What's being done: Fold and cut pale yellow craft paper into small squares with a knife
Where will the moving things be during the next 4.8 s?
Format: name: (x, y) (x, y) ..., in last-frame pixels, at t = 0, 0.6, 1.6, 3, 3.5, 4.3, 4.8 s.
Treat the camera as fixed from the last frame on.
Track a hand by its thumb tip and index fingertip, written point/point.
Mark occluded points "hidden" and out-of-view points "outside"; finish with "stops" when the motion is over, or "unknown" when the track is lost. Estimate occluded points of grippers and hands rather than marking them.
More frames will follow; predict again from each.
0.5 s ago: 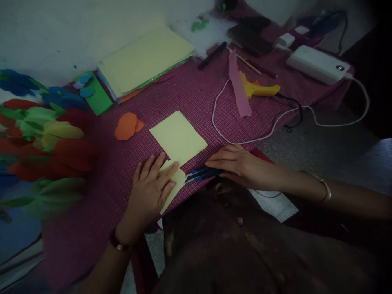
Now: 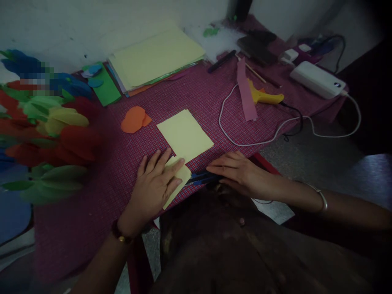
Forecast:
blue and black utility knife: (207, 176) (204, 181) (191, 193) (214, 159) (215, 160) (216, 161) (217, 156)
small stack of pale yellow paper pieces: (176, 180) (174, 180) hidden (167, 181) (170, 177) (163, 183) (169, 178)
left hand: (178, 179)/(183, 161) (167, 171)/(163, 152) unknown
right hand: (221, 181)/(206, 171) (220, 185)/(205, 174) (207, 196)/(193, 186) (234, 163)/(223, 153) (235, 164)/(222, 154) (235, 164)/(222, 154) (237, 160)/(225, 150)

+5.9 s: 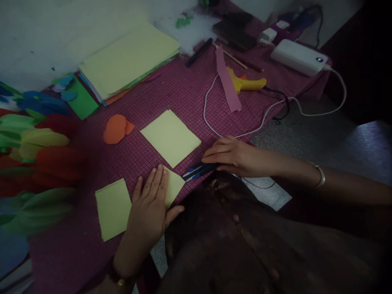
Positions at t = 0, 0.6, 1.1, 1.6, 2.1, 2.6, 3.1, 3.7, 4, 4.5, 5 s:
blue and black utility knife: (201, 170) (200, 182) (192, 185) (186, 195) (190, 208) (192, 149) stops
left hand: (184, 207)/(167, 171) (181, 205)/(166, 171) (164, 178)/(156, 158) (164, 179)/(157, 158) (165, 180)/(157, 159) (165, 184)/(154, 159) (165, 184)/(156, 159) (164, 181)/(155, 159) stops
right hand: (218, 169)/(203, 163) (219, 181)/(203, 174) (212, 185)/(196, 179) (206, 191)/(189, 188) (207, 201)/(188, 200) (206, 152)/(196, 142) stops

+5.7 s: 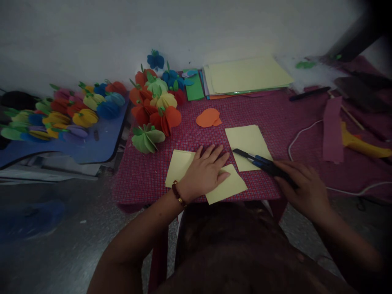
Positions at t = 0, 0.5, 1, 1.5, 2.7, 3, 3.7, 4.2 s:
blue and black utility knife: (263, 163) (264, 163) (263, 163) (263, 163) (264, 163) (268, 161) (280, 163) (275, 163)
small stack of pale yellow paper pieces: (225, 184) (226, 184) (226, 184) (226, 184) (226, 184) (227, 183) (221, 182) (181, 165)
left hand: (230, 174)/(230, 155) (229, 174)/(230, 155) (229, 174)/(230, 155) (230, 175)/(229, 155) (225, 167)/(227, 158) (224, 173)/(226, 163) (220, 186)/(223, 160) (184, 162)/(177, 148)

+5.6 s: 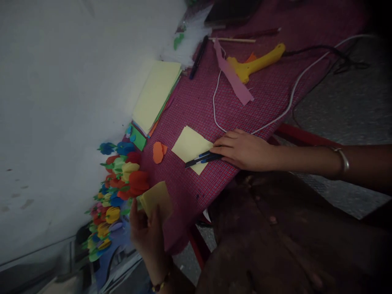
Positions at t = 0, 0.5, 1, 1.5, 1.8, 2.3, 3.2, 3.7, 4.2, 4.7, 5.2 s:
blue and black utility knife: (207, 158) (204, 155) (183, 110) (191, 108) stops
small stack of pale yellow paper pieces: (156, 202) (158, 184) (169, 164) (169, 167) (168, 173) (163, 166) (160, 124) stops
pale yellow paper sheets: (192, 148) (192, 148) (192, 148) (192, 148) (192, 148) (192, 148) (192, 148) (190, 149) (191, 151) (183, 145) (178, 177)
left hand: (157, 206)/(134, 200) (154, 193)/(139, 181) (162, 169)/(164, 171) (162, 174)/(162, 171) (162, 178)/(162, 174) (154, 183)/(152, 176) (166, 177)/(169, 173) (203, 172)/(199, 156) (185, 165)/(188, 167) (180, 152)/(172, 144) (175, 193)/(171, 183)
right hand: (221, 157)/(211, 152) (221, 156)/(210, 150) (193, 110)/(186, 106) (181, 144)/(170, 137) (173, 167)/(163, 162) (161, 156)/(164, 158) (189, 139)/(180, 136) (217, 158)/(194, 147) (206, 147)/(202, 146) (193, 137)/(187, 131) (198, 173)/(197, 179)

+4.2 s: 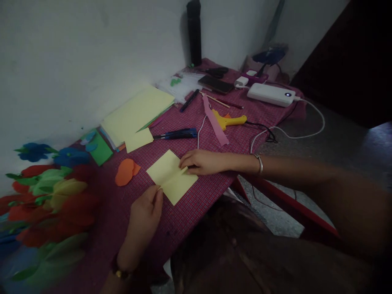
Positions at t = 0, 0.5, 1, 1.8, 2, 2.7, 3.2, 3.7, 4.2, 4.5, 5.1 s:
pale yellow paper sheets: (171, 176) (162, 168) (150, 207) (149, 223) (149, 223) (150, 221) (150, 222) (150, 223) (150, 223) (150, 222) (152, 219)
left hand: (162, 191)/(163, 194) (157, 176)/(148, 165) (139, 229)/(135, 214) (139, 235)/(130, 230) (139, 234)/(135, 232) (138, 235)/(143, 234) (139, 236)/(142, 234) (140, 238)/(142, 236) (138, 236)/(141, 238) (138, 235)/(141, 239) (144, 238)/(149, 225)
right hand: (187, 174)/(183, 173) (176, 162)/(171, 154) (176, 203)/(174, 209) (172, 220)/(164, 223) (171, 218)/(161, 219) (170, 216)/(162, 217) stops

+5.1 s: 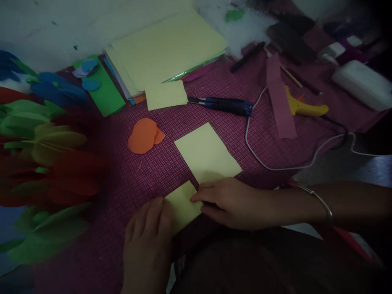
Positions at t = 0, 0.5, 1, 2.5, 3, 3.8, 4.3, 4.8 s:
blue and black utility knife: (223, 105) (223, 105) (223, 105) (233, 147) (232, 201) (237, 213) (232, 219) (232, 226)
pale yellow paper sheets: (179, 207) (177, 204) (174, 206) (187, 209) (189, 216) (193, 212) stops
left hand: (164, 224)/(169, 208) (174, 239)/(186, 218) (186, 253)/(174, 226) (186, 215)/(181, 195) (181, 224)/(184, 226) (194, 223)/(203, 194) (185, 204)/(190, 180) (184, 204)/(190, 180)
right hand: (204, 208)/(192, 205) (206, 210)/(202, 207) (194, 253)/(181, 222) (254, 156)/(237, 143) (253, 197)/(233, 190) (260, 218)/(239, 206) (256, 226)/(237, 211) (252, 234)/(236, 219)

